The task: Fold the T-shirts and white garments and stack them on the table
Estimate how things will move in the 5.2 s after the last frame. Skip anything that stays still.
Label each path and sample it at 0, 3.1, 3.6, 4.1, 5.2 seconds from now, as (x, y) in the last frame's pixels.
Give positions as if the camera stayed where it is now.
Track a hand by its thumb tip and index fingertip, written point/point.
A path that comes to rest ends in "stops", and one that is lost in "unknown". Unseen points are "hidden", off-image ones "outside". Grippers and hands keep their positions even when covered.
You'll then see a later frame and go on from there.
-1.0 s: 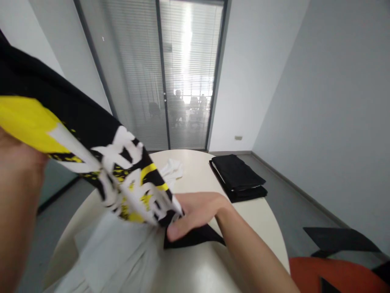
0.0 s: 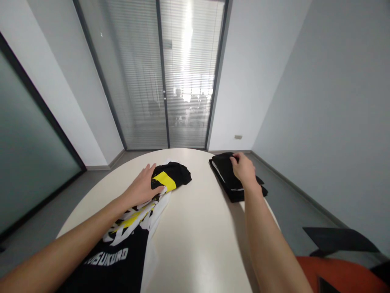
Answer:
black T-shirt with yellow and white print: (128, 224) (178, 178) (178, 178) (178, 178) hidden
plain black garment: (232, 173) (117, 231) (96, 228) stops
white garment: hidden (202, 169) (130, 203) (105, 215) (87, 209)
black T-shirt with pink lettering: (236, 197) (236, 197) (236, 197) (238, 180) (232, 160)
left hand: (163, 186)/(156, 165) (142, 159)/(137, 151) unknown
right hand: (230, 159)/(230, 158) (237, 140)/(236, 122) (210, 157)/(207, 135) (227, 180)/(230, 180) (295, 97)/(258, 91)

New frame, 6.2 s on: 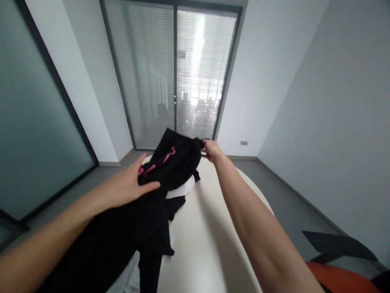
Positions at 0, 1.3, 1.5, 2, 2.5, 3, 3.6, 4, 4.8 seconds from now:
black T-shirt with pink lettering: (143, 199) (143, 164) (145, 166) (139, 168) (139, 168) (139, 168) (139, 168) (139, 168) (145, 168)
left hand: (159, 196)/(149, 166) (141, 179)/(140, 163) (156, 174)/(149, 157) (189, 190)/(188, 181) (189, 189)/(188, 180) (189, 190)/(188, 181) (187, 184)/(186, 177) (173, 176)/(170, 166) (191, 189)/(199, 178)
right hand: (198, 138)/(199, 137) (201, 180)/(202, 176) (205, 183)/(205, 179) (198, 189)/(200, 179) unknown

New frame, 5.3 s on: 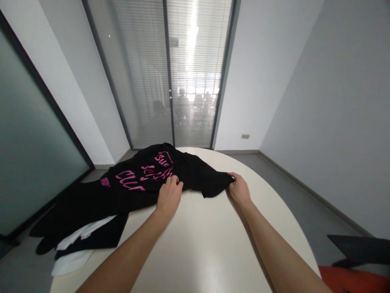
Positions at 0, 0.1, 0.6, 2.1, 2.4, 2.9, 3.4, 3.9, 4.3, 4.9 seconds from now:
black T-shirt with pink lettering: (137, 179) (137, 179) (142, 183) (144, 198) (148, 201) (150, 205) (151, 205) (152, 207) (156, 206) (157, 205)
left hand: (178, 189)/(182, 185) (179, 190)/(182, 188) (185, 194)/(187, 196) (188, 235)/(190, 219) (202, 235)/(206, 231) (217, 262)/(228, 254) (193, 265)/(198, 238) outside/(211, 261) outside/(249, 283) outside
right hand: (234, 182)/(228, 174) (232, 183)/(226, 172) (210, 190)/(205, 181) (213, 186)/(217, 179) (213, 184)/(221, 181) (214, 182)/(222, 181) (223, 178)/(226, 171) (217, 196)/(225, 182) (226, 186)/(228, 181) (224, 180)/(220, 176)

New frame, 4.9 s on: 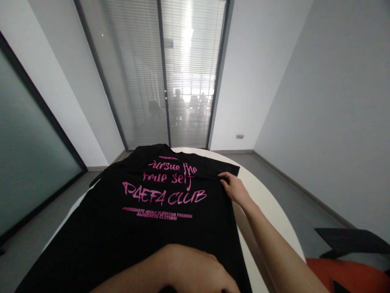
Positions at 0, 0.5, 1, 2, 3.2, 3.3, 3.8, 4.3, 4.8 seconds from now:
black T-shirt with pink lettering: (160, 208) (161, 210) (174, 209) (174, 208) (182, 223) (182, 223) (184, 221) (181, 220) (179, 217)
left hand: outside (169, 185)/(166, 179) (179, 232)/(187, 204) outside/(198, 286) unknown
right hand: (222, 181)/(219, 177) (216, 190)/(220, 179) (232, 190)/(231, 177) (209, 187)/(210, 177) (229, 175)/(232, 175) (232, 173)/(234, 175) (227, 173)/(238, 164) (232, 182)/(237, 171) (237, 200)/(235, 189)

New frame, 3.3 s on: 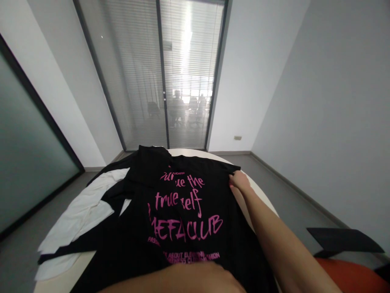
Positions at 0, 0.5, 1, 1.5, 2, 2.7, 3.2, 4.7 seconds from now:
right hand: (231, 176)/(233, 177) (226, 176)/(237, 167) (231, 185)/(235, 174) (235, 202)/(234, 192) (248, 219)/(252, 216) (224, 185)/(228, 179) (215, 183)/(219, 178) (197, 167)/(200, 165)

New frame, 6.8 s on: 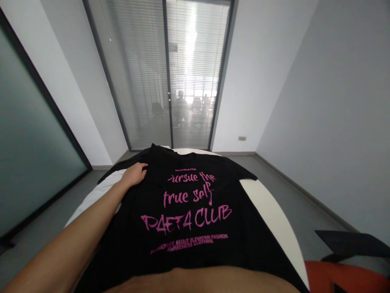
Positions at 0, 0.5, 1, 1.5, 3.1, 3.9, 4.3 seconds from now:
left hand: (146, 170)/(147, 165) (144, 168)/(146, 161) (149, 166)/(148, 157) (211, 269)/(224, 238) unknown

